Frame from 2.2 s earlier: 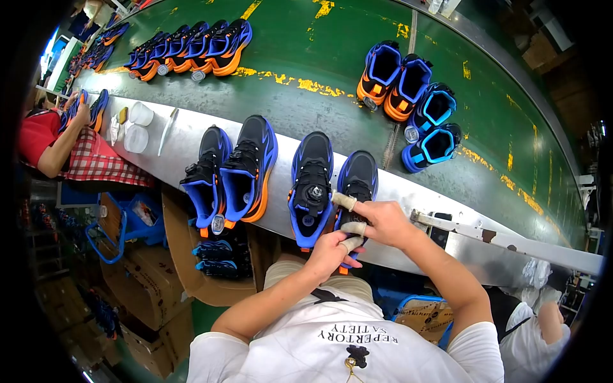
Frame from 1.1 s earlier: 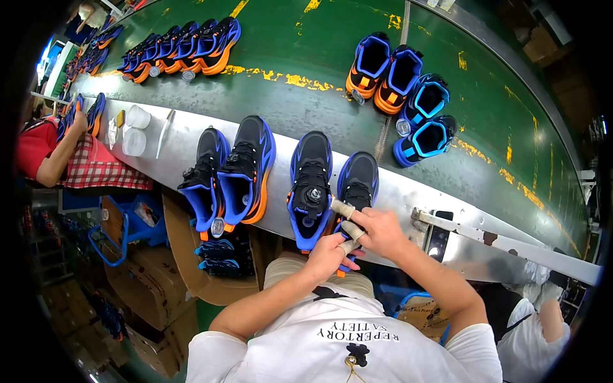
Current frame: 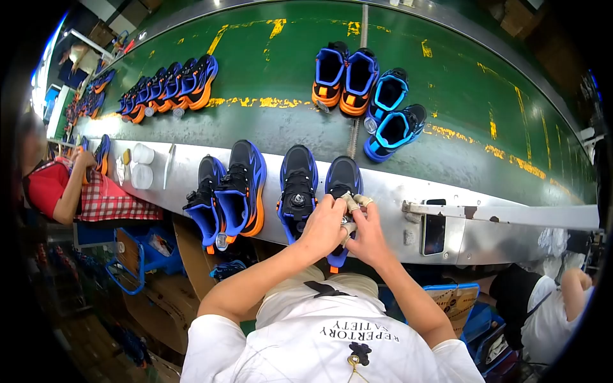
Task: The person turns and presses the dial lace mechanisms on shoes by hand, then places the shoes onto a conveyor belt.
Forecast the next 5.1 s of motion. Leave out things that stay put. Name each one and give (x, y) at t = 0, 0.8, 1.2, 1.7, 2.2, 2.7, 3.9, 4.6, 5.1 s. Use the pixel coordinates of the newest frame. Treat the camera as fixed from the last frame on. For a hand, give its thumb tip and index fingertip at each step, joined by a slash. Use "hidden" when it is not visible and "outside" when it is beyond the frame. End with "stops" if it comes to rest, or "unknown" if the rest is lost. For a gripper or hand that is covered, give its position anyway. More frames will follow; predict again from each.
black and purple sneaker with orange heel: (342, 203) (348, 209) (351, 206) (356, 206) (362, 208) (368, 212) (390, 220) stops
black and purple sneaker with orange heel: (298, 191) (298, 191) (298, 191) (298, 191) (298, 191) (298, 191) (337, 199) (341, 200) (346, 199)
left hand: (344, 227)/(342, 210) (344, 246)/(342, 241) (354, 243)/(357, 241) (359, 244)/(363, 241) (364, 245)/(368, 242) (369, 242)/(365, 228) (355, 217)/(351, 198) (359, 214)/(355, 192) (363, 220)/(361, 205)
right hand: (344, 234)/(348, 201) (353, 234)/(357, 206) (361, 233)/(356, 214) (365, 232)/(363, 215) (374, 234)/(373, 220) (378, 224)/(374, 208) (347, 176)/(342, 167) (355, 177)/(350, 166) (360, 178)/(354, 169)

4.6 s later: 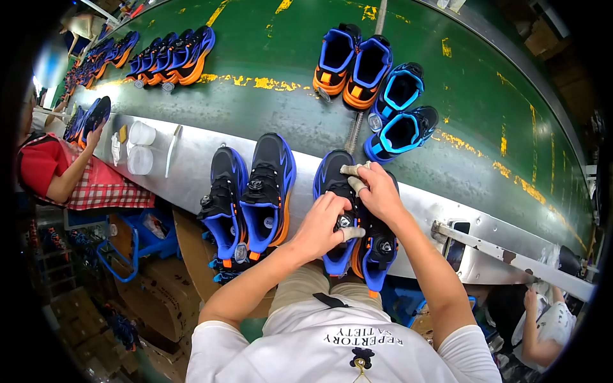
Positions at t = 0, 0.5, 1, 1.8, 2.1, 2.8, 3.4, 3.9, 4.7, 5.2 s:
black and purple sneaker with orange heel: (336, 206) (346, 204) (359, 221) (392, 237) (404, 231) (408, 242) (419, 240) (426, 244) (468, 262) (459, 244)
left hand: (354, 228)/(353, 201) (359, 236)/(359, 217) (338, 250)/(347, 249) (362, 237)/(366, 217) (367, 238)/(367, 217) (365, 247)/(372, 243) (366, 237)/(377, 240) (382, 248)/(388, 244) (395, 247)/(388, 233) (395, 239)/(395, 222)
right hand: (354, 182)/(350, 168) (361, 184)/(355, 172) (360, 237)/(347, 217) (377, 246)/(372, 217) (378, 242)/(375, 218) (376, 241)/(368, 219) (385, 213)/(378, 203) (384, 243)/(377, 225) (408, 245)/(406, 221) (407, 246)/(405, 227)

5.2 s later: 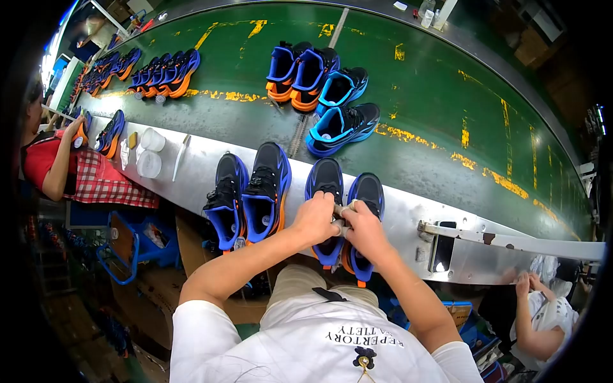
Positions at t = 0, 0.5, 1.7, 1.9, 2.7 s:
black and purple sneaker with orange heel: (364, 222) (364, 222) (366, 228) (372, 217) (371, 102)
black and purple sneaker with orange heel: (326, 206) (328, 207) (334, 206) (337, 198) (346, 80)
black and blue sneaker with cyan trim: (341, 91) (341, 91) (341, 91) (336, 82) (434, 107)
black and blue sneaker with cyan trim: (343, 128) (343, 128) (352, 110) (358, 92) (457, 120)
left hand: (330, 223)/(329, 207) (322, 243)/(329, 239) (341, 269)/(352, 256) (346, 262)/(357, 250) (351, 122)/(356, 113)
right hand: (342, 230)/(339, 211) (337, 229)/(329, 208) (333, 129)/(342, 124) (329, 123)/(337, 93) (438, 143)/(447, 123)

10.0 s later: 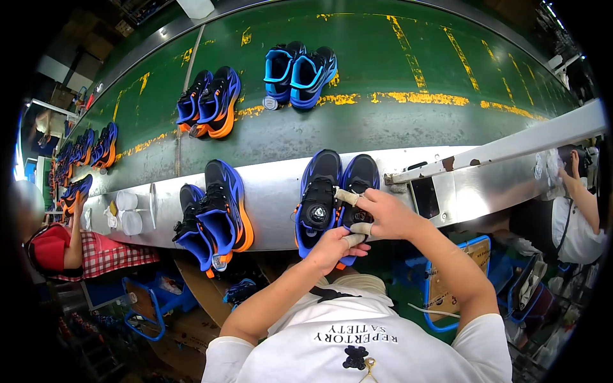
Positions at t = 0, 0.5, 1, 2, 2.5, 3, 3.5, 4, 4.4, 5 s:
black and purple sneaker with orange heel: (318, 201) (318, 201) (318, 201) (343, 195) (343, 203) (347, 202) (351, 201) (355, 201) (359, 200) (363, 204)
black and purple sneaker with orange heel: (357, 201) (361, 199) (366, 197) (406, 203) stops
left hand: (361, 234)/(367, 234) (369, 232)/(375, 232) (374, 232)/(379, 232) (356, 219)/(353, 206) (354, 221)/(359, 202) (356, 219)/(364, 199) (366, 217)/(368, 195) (369, 222)/(373, 201) (372, 222)/(369, 205) (363, 223)/(362, 219)
right hand: (355, 225)/(340, 202) (362, 224)/(346, 205) (369, 224)/(355, 206) (375, 180)/(374, 170) (338, 168)/(337, 147) (345, 168)/(342, 148) (350, 167)/(345, 147) (354, 167)/(350, 147) (358, 167)/(355, 147) (363, 165)/(360, 147)

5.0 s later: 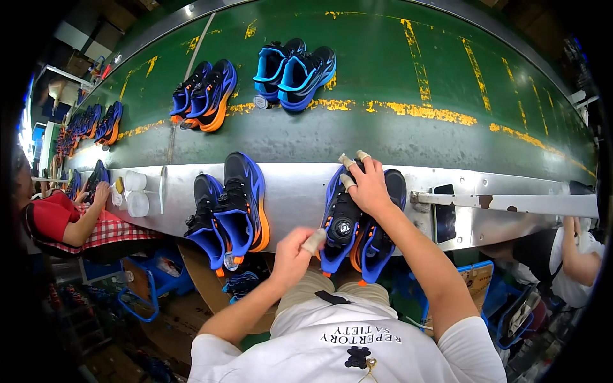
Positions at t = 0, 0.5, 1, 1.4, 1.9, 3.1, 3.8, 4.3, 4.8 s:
black and purple sneaker with orange heel: (342, 218) (348, 215) (356, 210) (360, 211) (359, 210) (367, 208) (355, 112) stops
black and purple sneaker with orange heel: (381, 228) (381, 228) (381, 228) (381, 228) (381, 228) (409, 220) (394, 92) stops
black and blue sneaker with cyan trim: (275, 69) (275, 69) (275, 69) (275, 69) (275, 69) (275, 69) (275, 69) (272, 67) (383, 97)
black and blue sneaker with cyan trim: (306, 78) (306, 78) (306, 78) (306, 78) (306, 78) (306, 78) (306, 78) (306, 81) (409, 121)
left hand: (328, 242)/(330, 237) (349, 244)/(354, 240) (354, 244)/(359, 237) (359, 240)/(364, 221) (371, 240)/(375, 221) (396, 283)/(401, 262) (349, 109)/(346, 87) (296, 108)/(287, 94) (404, 178)/(385, 157)
right hand: (346, 179)/(344, 159) (351, 181)/(345, 167) (356, 237)/(357, 222) (384, 240)/(381, 217) (385, 241)/(384, 224) (448, 210)/(442, 199) (436, 248)/(435, 245) (407, 256)/(404, 248) (437, 246)/(448, 222)

